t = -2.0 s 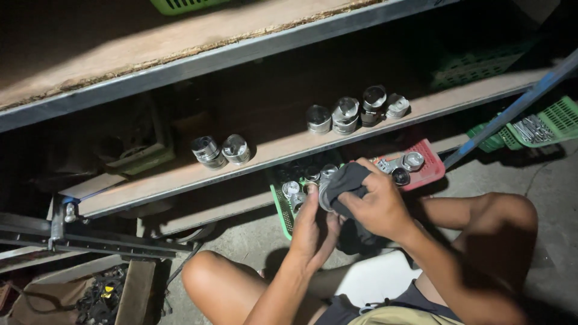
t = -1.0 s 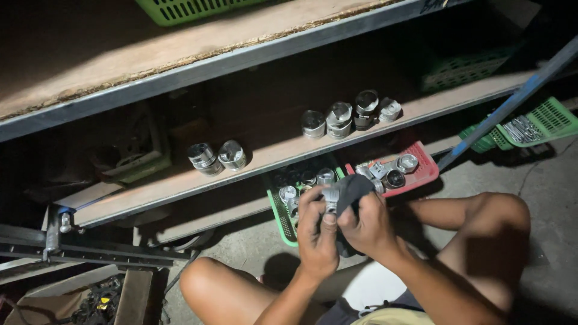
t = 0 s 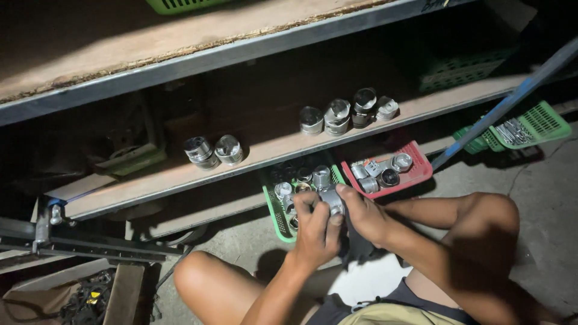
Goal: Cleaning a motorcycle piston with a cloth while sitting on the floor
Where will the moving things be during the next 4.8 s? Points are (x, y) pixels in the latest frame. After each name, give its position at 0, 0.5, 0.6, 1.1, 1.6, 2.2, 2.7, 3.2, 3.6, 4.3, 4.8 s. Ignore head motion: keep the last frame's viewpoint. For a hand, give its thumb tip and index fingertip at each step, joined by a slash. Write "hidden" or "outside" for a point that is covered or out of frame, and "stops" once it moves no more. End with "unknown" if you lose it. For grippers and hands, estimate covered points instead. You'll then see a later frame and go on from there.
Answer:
silver motorcycle piston: (332, 202) (335, 199) (333, 194) (333, 206) (324, 199) (314, 201) (318, 195) (305, 194) stops
dark gray cloth: (358, 237) (357, 244) (354, 244) (353, 202) (359, 209) (336, 218) (339, 206) (323, 207) (325, 198) (327, 202) (326, 209)
left hand: (338, 214)/(334, 213) (341, 212)/(339, 208) (336, 208)/(328, 195) (320, 206)/(342, 198) (289, 184)/(335, 198) (297, 190)/(315, 188) (308, 189)/(304, 180) (290, 191)/(304, 180) (295, 189)/(303, 177) (293, 186)/(301, 178) (281, 186)/(296, 176)
right hand: (348, 188)/(337, 190) (349, 185)/(334, 188) (344, 189)/(349, 206) (329, 223)/(345, 209) (344, 186)/(338, 214) (324, 233)/(336, 231) (327, 215)/(323, 198) (314, 223)/(313, 209) (319, 206)/(316, 201) (324, 210)/(325, 213) (317, 221)/(316, 207)

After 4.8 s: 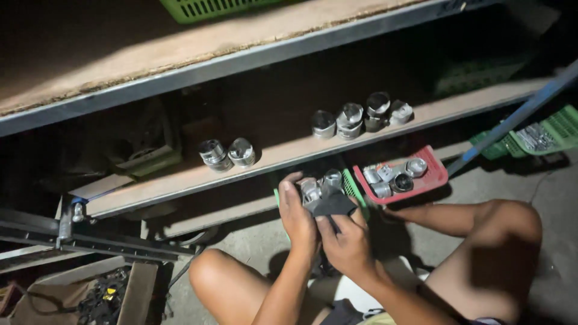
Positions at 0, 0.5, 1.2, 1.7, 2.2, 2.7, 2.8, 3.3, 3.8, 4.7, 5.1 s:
silver motorcycle piston: (311, 191) (310, 197) (302, 198) (307, 197) (307, 205) (302, 205) (299, 206) (291, 202) (297, 200) (304, 206) (302, 206)
dark gray cloth: (331, 209) (331, 203) (326, 213) (333, 211) (328, 211) (320, 216) (319, 219) (312, 219) (312, 210) (323, 208) (322, 208)
left hand: (286, 186)/(302, 176) (282, 192)/(309, 189) (284, 190)/(291, 180) (275, 181)/(303, 179) (278, 186)/(303, 188) (271, 188)/(302, 192) (268, 187)/(299, 195) (259, 188)/(286, 189) (269, 187)/(294, 190) (272, 187)/(298, 193) (269, 188)/(293, 192)
right hand: (321, 222)/(321, 207) (322, 216)/(321, 213) (323, 228)/(322, 226) (323, 222)/(320, 215) (327, 227)/(313, 197) (321, 234)/(324, 239) (321, 240)/(316, 237) (316, 242)/(319, 246) (320, 232)/(324, 237) (327, 225)/(331, 230) (326, 227)/(330, 231)

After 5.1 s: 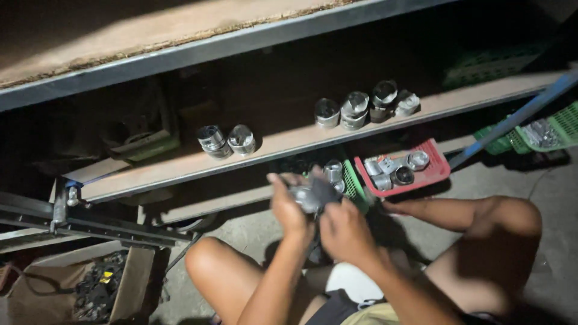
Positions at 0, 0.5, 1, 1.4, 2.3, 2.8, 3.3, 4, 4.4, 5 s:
silver motorcycle piston: (303, 198) (306, 195) (315, 194) (312, 197) (308, 197) (307, 193) (303, 189) (308, 194) (295, 190) (308, 189)
left hand: (269, 179)/(294, 184) (268, 176)/(305, 179) (297, 174)/(299, 176) (293, 178)/(302, 174) (292, 177)/(295, 167) (292, 176)/(293, 169) (289, 176)/(291, 168) (299, 184)/(293, 174) (278, 178)/(274, 170) (282, 175)/(297, 168)
right hand: (327, 220)/(330, 224) (319, 221)/(314, 193) (325, 212)/(323, 188) (328, 219)/(329, 226) (325, 225)/(328, 227) (326, 224)/(330, 228) (337, 215)/(339, 216) (326, 214)/(327, 214) (323, 220)/(322, 215) (309, 210)/(316, 207)

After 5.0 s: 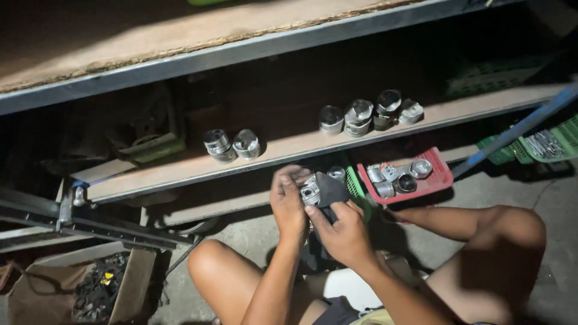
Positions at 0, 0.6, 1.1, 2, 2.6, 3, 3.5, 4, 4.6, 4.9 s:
silver motorcycle piston: (310, 191) (311, 194) (307, 191) (301, 189) (323, 199) (284, 198) (265, 190) (300, 176) (307, 186) (308, 186)
dark gray cloth: (330, 200) (328, 195) (322, 195) (334, 228) (362, 186) (334, 202) (322, 217) (367, 206) (331, 187) (333, 189)
left hand: (285, 176)/(300, 170) (292, 188)/(304, 186) (288, 185)/(301, 185) (269, 170)/(297, 167) (343, 198)/(343, 199) (284, 170)/(289, 174) (265, 170)/(270, 166) (289, 171)/(301, 156) (301, 171)/(309, 168) (292, 179)/(313, 177)
right hand: (311, 212)/(317, 209) (321, 206)/(327, 220) (317, 208)/(323, 222) (336, 216)/(330, 203) (352, 180)/(356, 138) (358, 178)/(352, 165) (350, 208)/(344, 211) (393, 184)/(396, 158) (319, 203)/(334, 211) (323, 205)/(325, 202)

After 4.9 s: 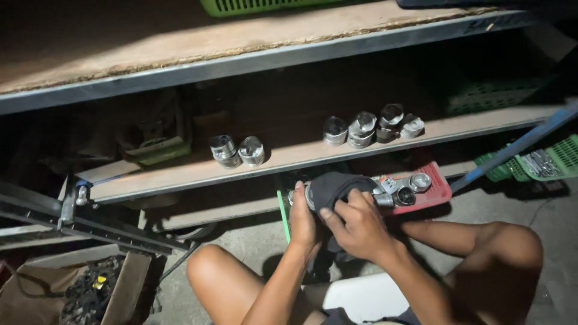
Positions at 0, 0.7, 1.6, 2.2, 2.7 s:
silver motorcycle piston: (312, 196) (331, 203) (315, 202) (309, 203) (312, 207)
dark gray cloth: (337, 199) (344, 233) (335, 220) (332, 219) (325, 216)
left hand: (296, 188)/(317, 187) (322, 189)/(328, 202) (296, 190)/(319, 191) (290, 193)/(314, 191) (300, 197)/(323, 197)
right hand: (327, 214)/(329, 212) (348, 215)/(350, 208) (326, 217)/(327, 204) (335, 223)/(325, 207) (327, 227)/(322, 215)

